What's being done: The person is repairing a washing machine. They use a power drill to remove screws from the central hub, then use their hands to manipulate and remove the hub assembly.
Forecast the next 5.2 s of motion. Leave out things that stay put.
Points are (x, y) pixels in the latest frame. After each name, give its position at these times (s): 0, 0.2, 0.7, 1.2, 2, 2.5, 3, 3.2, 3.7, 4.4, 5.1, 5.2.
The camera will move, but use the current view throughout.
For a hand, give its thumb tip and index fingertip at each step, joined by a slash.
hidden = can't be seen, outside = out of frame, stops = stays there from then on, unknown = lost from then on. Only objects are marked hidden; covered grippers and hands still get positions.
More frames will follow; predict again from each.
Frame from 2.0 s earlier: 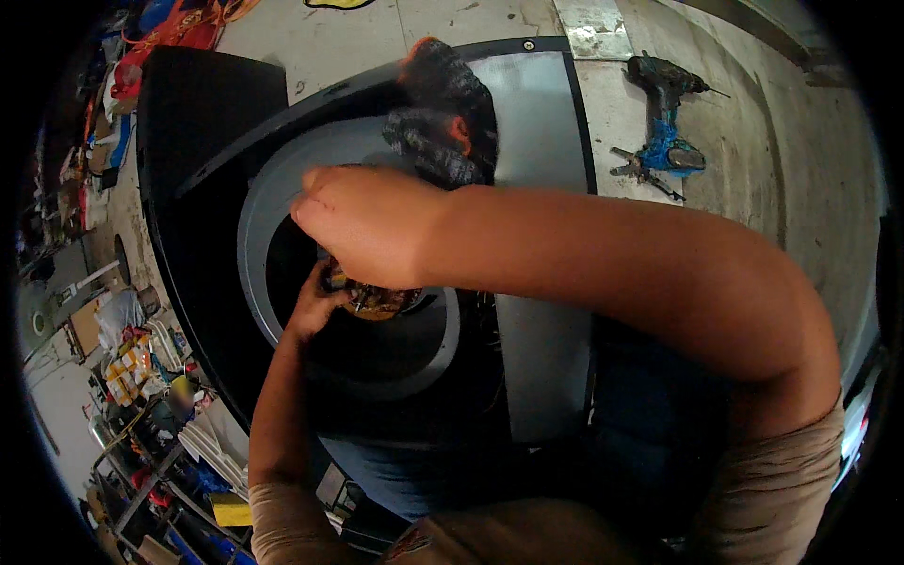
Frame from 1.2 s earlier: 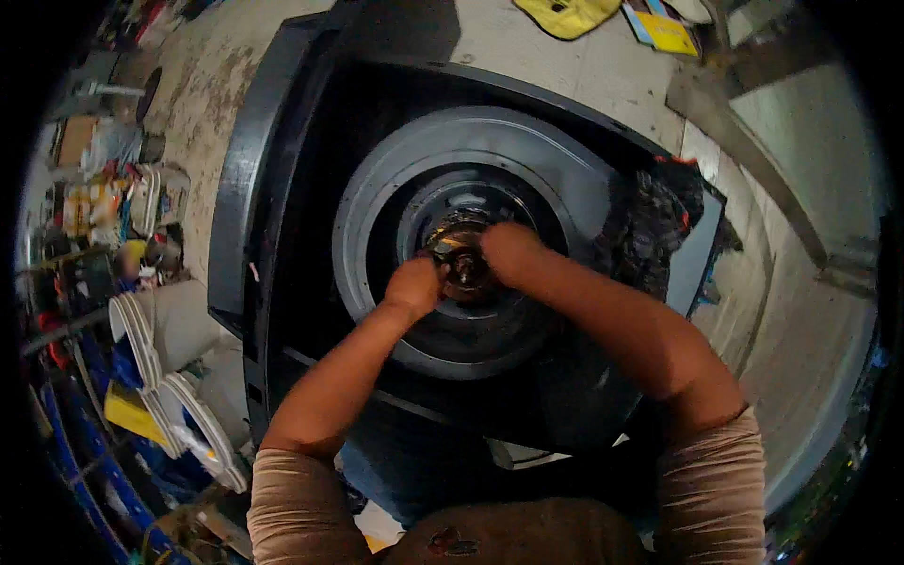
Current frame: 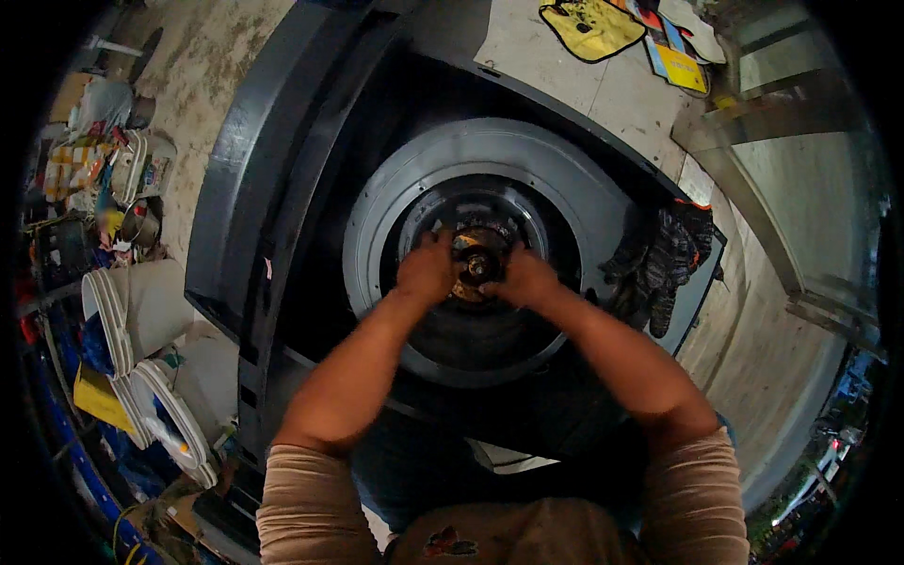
blue and black cordless drill: (703, 284) (703, 284) (703, 284) (703, 284) (703, 284) (703, 284) (703, 284) (703, 284) (703, 284) (703, 284) (726, 281) (758, 273)
left hand: (460, 266)/(444, 233) (458, 264)/(444, 231) (450, 265)/(442, 234) (444, 265)/(437, 237) (448, 270)/(433, 230) (442, 283)/(444, 228) (449, 255)/(454, 240) (461, 264)/(466, 253) (440, 232)/(459, 222) (299, 451)/(291, 403) (349, 487)/(344, 475) (350, 488)/(346, 476)
right hand: (486, 287)/(516, 246) (469, 286)/(508, 240) (463, 275)/(498, 236) (465, 275)/(488, 229) (505, 265)/(508, 205) (665, 292)/(675, 261) (620, 314)/(617, 292) (623, 312)/(614, 289) (622, 319)/(614, 300) (712, 249)/(722, 244) (730, 253)/(723, 252) (759, 249)/(752, 248)

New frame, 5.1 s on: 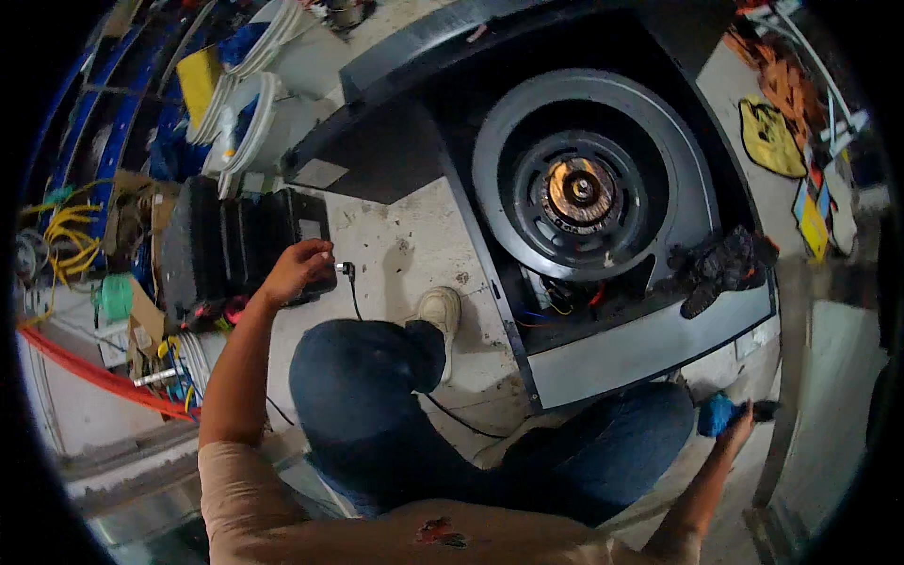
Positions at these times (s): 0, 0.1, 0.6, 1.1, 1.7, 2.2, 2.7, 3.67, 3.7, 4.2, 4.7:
blue and black cordless drill: (737, 414) (770, 420) (838, 411) (795, 245) (715, 220) (691, 275) (690, 267) (556, 141) stops
small dark screw: hidden hidden hidden hidden (403, 197) (485, 160) (478, 154) hidden hidden hidden hidden
left hand: (331, 254)/(336, 249) (329, 260)/(334, 254) (401, 242)/(400, 241) (419, 239)/(413, 238) (398, 202)/(400, 200) (466, 158)/(472, 145) (466, 152)/(475, 142) (481, 149)/(491, 137) stops
right hand: (754, 401)/(749, 399) (781, 410)/(775, 409) (858, 430)/(860, 396) (825, 376)/(824, 324) (755, 388)/(766, 324) (715, 417)/(742, 344) (719, 408)/(739, 340) (685, 252)/(652, 194) (682, 252)/(647, 195) (661, 225)/(624, 178) (656, 223)/(625, 180)

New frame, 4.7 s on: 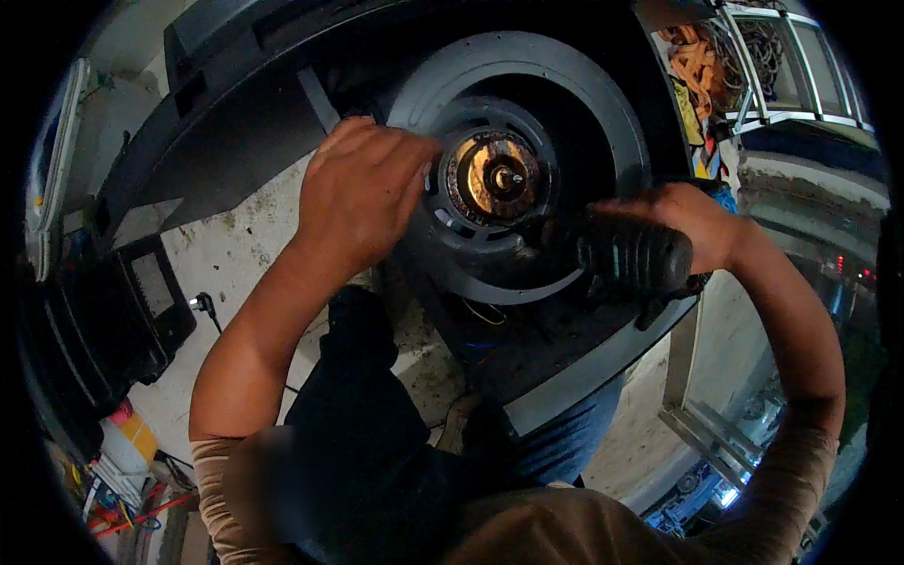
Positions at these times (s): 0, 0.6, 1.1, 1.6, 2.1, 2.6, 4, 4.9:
blue and black cordless drill: (629, 249) (624, 252) (665, 285) (721, 293) (708, 324) (684, 347) (679, 223) (609, 163)
small dark screw: hidden hidden hidden hidden (248, 235) (401, 193) hidden hidden
left hand: (416, 166)/(432, 145) (419, 162)/(437, 144) (252, 231)/(251, 211) (256, 242)/(247, 232) (257, 230)/(259, 230) (378, 196)/(383, 166) (368, 151)/(402, 116) (370, 149)/(408, 116)
right hand: (640, 271)/(600, 208) (638, 271)/(625, 238) (687, 271)/(664, 237) (708, 336)/(708, 302) (696, 382)/(709, 344) (675, 380)/(681, 352) (688, 281)/(676, 233) (614, 214)/(592, 176)

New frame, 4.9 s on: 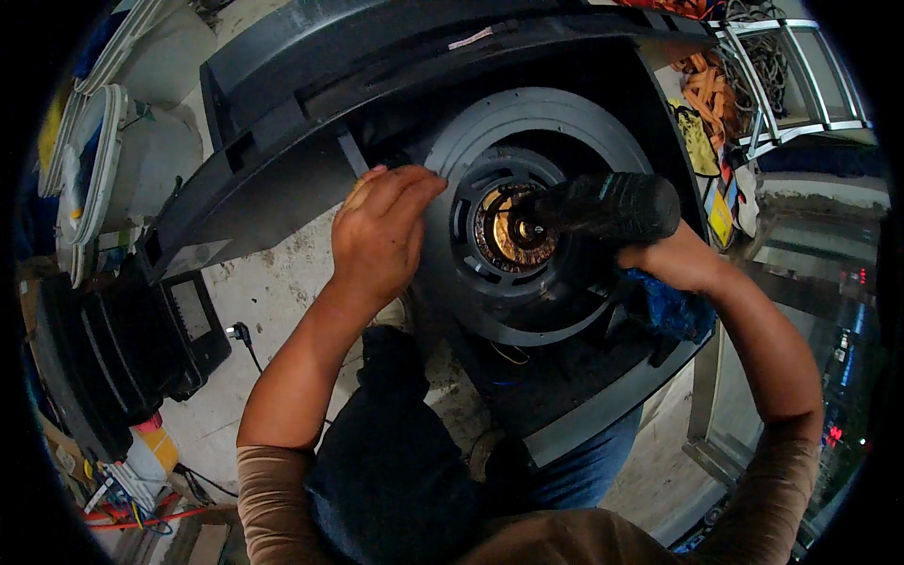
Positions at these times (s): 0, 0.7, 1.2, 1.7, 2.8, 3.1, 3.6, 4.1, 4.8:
blue and black cordless drill: (619, 215) (569, 219) (641, 245) (731, 307) (672, 394) (706, 389) (725, 285) (694, 240) (680, 228)
left hand: (405, 210)/(438, 182) (403, 207)/(432, 184) (305, 289)/(302, 280) (278, 305)/(272, 297) (401, 277)/(408, 262) (453, 239)/(446, 190) (450, 245)/(468, 222) (445, 240)/(460, 230) (438, 242)/(454, 230)
right hand: (623, 262)/(604, 228) (598, 253)/(597, 223) (675, 286)/(678, 237) (738, 358)/(748, 323) (648, 454)/(661, 409) (682, 451)/(696, 405) (717, 330)/(714, 294) (694, 274)/(687, 253) (687, 261)/(680, 242)

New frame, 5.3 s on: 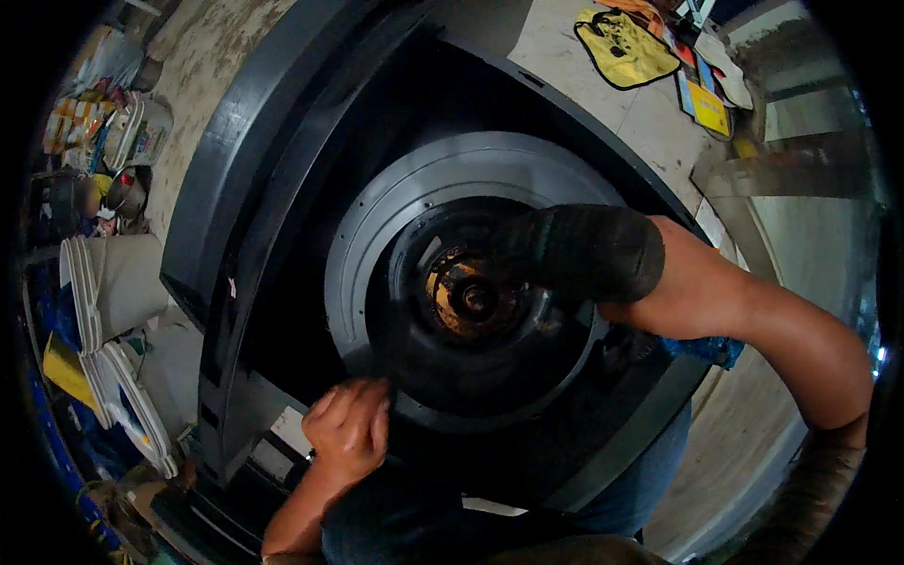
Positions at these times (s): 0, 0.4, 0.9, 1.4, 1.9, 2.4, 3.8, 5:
blue and black cordless drill: (586, 254) (590, 254) (556, 277) (543, 274) (473, 282) (735, 255) (732, 321) (757, 381)
left hand: (377, 402)/(380, 387) (380, 401)/(384, 382) (381, 396)/(384, 377) (379, 397)/(382, 379) (368, 394)/(371, 381) (355, 388)/(358, 376) (345, 463)/(335, 457) (342, 498)/(330, 482)
right hand: (603, 306)/(588, 269) (606, 302)/(579, 267) (592, 311)/(586, 279) (573, 299)/(578, 271) (546, 301)/(547, 270) (756, 279)/(723, 224) (759, 289)/(736, 273) (763, 424)/(735, 388)

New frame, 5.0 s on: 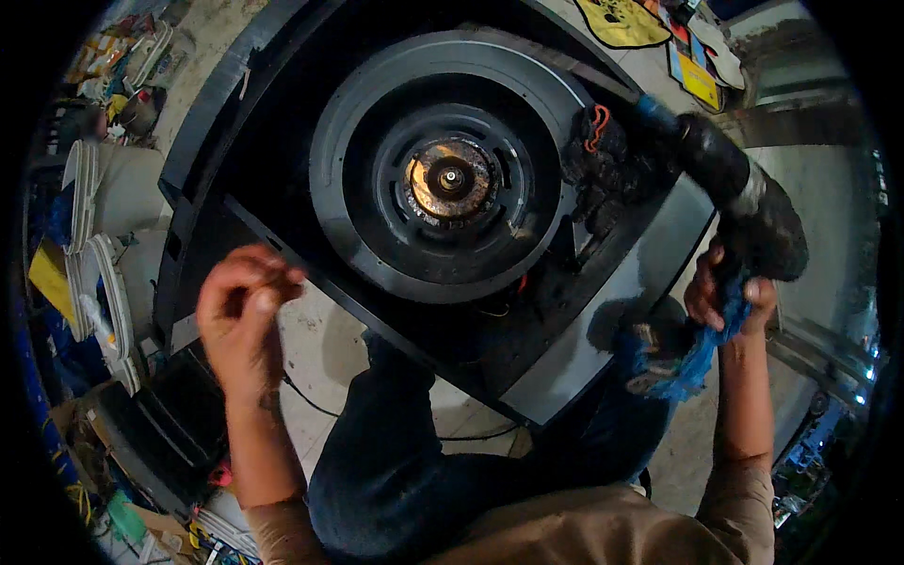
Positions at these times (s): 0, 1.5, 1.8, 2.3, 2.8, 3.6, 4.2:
blue and black cordless drill: (737, 240) (700, 304) (690, 311) (688, 304) (689, 199) (612, 155) (584, 157)
small dark screw: (290, 278) (353, 169) (339, 129) (363, 113) hidden hidden hidden
left hand: (267, 287)/(262, 274) (379, 191)/(401, 144) (589, 216)/(630, 168) (559, 220)/(588, 189) (356, 231)/(351, 208) stops
right hand: (755, 292)/(714, 253) (703, 386)/(675, 329) (657, 385)/(633, 327) (665, 380)/(652, 318) (674, 260)/(651, 228) (587, 199)/(572, 184) (572, 198)/(565, 185)

